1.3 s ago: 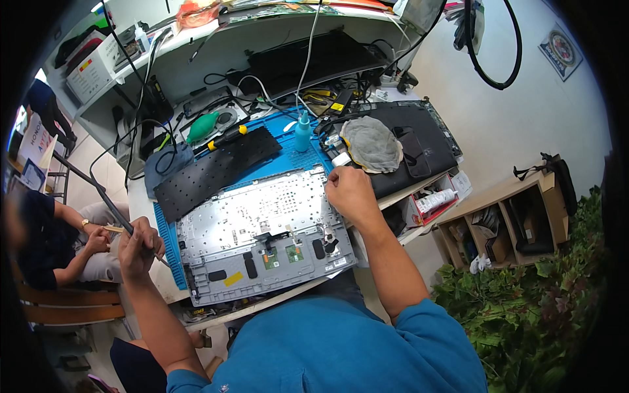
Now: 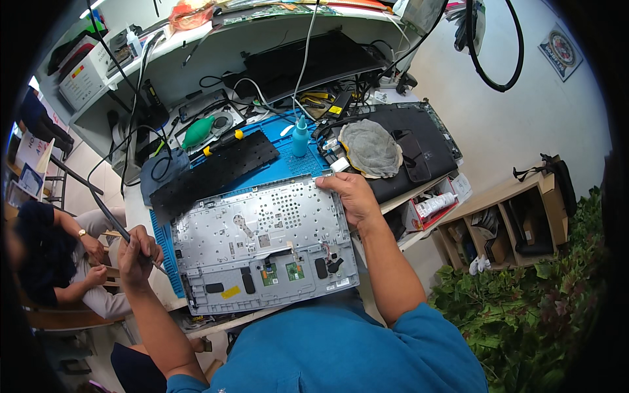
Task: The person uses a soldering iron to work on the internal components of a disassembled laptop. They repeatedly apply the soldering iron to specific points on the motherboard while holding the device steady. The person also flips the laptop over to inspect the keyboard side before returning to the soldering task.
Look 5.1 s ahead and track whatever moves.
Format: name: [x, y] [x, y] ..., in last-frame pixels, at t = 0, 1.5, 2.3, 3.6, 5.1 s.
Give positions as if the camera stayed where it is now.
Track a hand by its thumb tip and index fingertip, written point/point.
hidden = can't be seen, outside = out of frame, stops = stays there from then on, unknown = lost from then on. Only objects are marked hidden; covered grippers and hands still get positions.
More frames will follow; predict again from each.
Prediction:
black corded soldering iron: [130, 239] [124, 231] [115, 218] hidden [106, 24]
left hand: [129, 236]/[142, 250] [125, 230]/[139, 246] [138, 228]/[127, 230] [121, 28]/[117, 37] [302, 190]/[298, 190]
right hand: [319, 180]/[317, 184] [316, 189]/[312, 187] [323, 189]/[319, 187] [320, 191]/[316, 189] [311, 192]/[307, 191]

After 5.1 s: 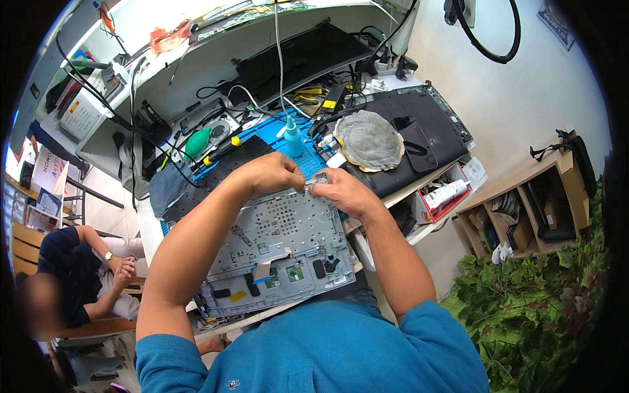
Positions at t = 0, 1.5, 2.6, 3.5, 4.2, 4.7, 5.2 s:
left hand: [301, 189]/[298, 189] [302, 191]/[298, 191] [303, 186]/[300, 184] [302, 192]/[299, 183] [290, 192]/[302, 180] stops
right hand: [310, 190]/[308, 189] [323, 186]/[323, 193] [320, 192]/[324, 206] [316, 200]/[311, 199] [317, 199]/[316, 202] [318, 200]/[311, 193] [318, 200]/[312, 193]

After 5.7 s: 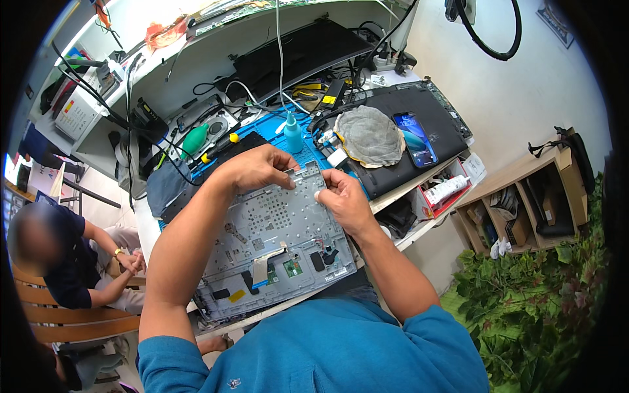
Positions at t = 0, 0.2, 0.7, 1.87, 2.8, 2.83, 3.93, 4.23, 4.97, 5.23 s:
black corded soldering iron: [85, 63] [85, 63] [85, 63] [85, 63] [85, 63] [85, 63] [85, 63] [85, 63] [82, 78] [67, 102]
left hand: [290, 188]/[299, 179] [289, 188]/[299, 180] [290, 188]/[299, 179] [291, 189]/[300, 181] [297, 193]/[300, 179] [297, 193]/[300, 179] [194, 160]/[184, 151] [87, 95]/[84, 86] [95, 63]/[91, 66] [81, 86]/[79, 85]

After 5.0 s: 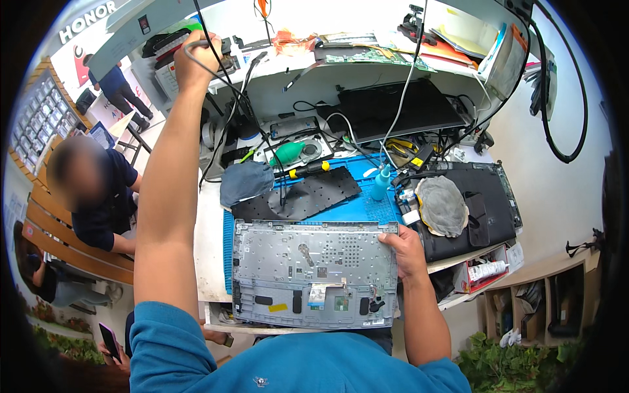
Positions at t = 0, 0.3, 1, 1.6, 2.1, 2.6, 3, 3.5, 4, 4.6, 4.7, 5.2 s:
black corded soldering iron: [202, 44] [185, 59] [242, 202] [334, 213] [336, 219] [338, 218] [338, 217] [338, 218] [352, 223] [362, 229] [364, 232] [350, 225]
left hand: [219, 36]/[213, 37] [204, 51]/[200, 49] [238, 195]/[251, 197] [360, 225]/[359, 218] [363, 229]/[361, 221] [365, 229]/[362, 222] [365, 228]/[362, 221] [366, 229]/[362, 222] [371, 224]/[377, 216] [372, 228]/[382, 222] [369, 232]/[382, 225] [365, 219]/[375, 210]

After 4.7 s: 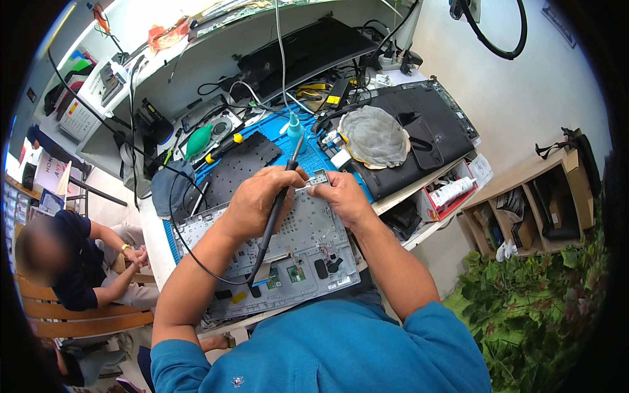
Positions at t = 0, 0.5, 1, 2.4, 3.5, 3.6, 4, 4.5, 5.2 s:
black corded soldering iron: [281, 194] [263, 193] [266, 185] [261, 186] [277, 184] stops
left hand: [292, 191]/[300, 180] [282, 179]/[286, 166] [286, 184]/[283, 167] [287, 190]/[285, 171] [302, 192]/[295, 170] stops
right hand: [309, 189]/[307, 188] [309, 190]/[305, 188] [311, 191]/[305, 187] [311, 190]/[306, 187] [312, 191]/[307, 187] [315, 193]/[310, 190] [322, 195]/[320, 194] [321, 197]/[319, 197] [325, 192]/[323, 193]

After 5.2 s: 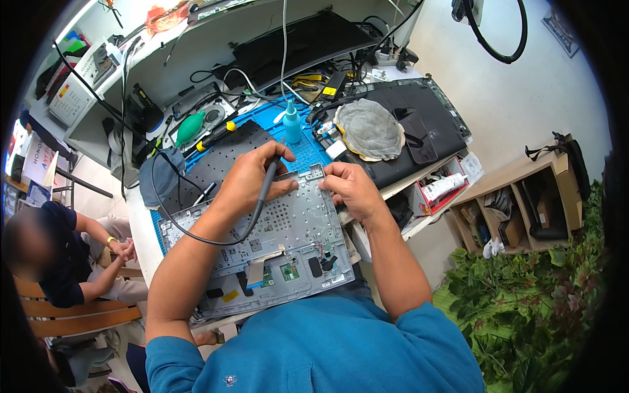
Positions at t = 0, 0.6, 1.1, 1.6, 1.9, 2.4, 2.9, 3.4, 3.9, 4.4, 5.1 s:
black corded soldering iron: [268, 178] [269, 178] [266, 179] [266, 179] [266, 180] [220, 173] [252, 199] stops
left hand: [296, 186]/[288, 162] [296, 187]/[289, 163] [294, 186]/[287, 161] [292, 186]/[286, 160] [294, 188]/[287, 162] [262, 159]/[272, 153] [292, 197]/[288, 186] stops

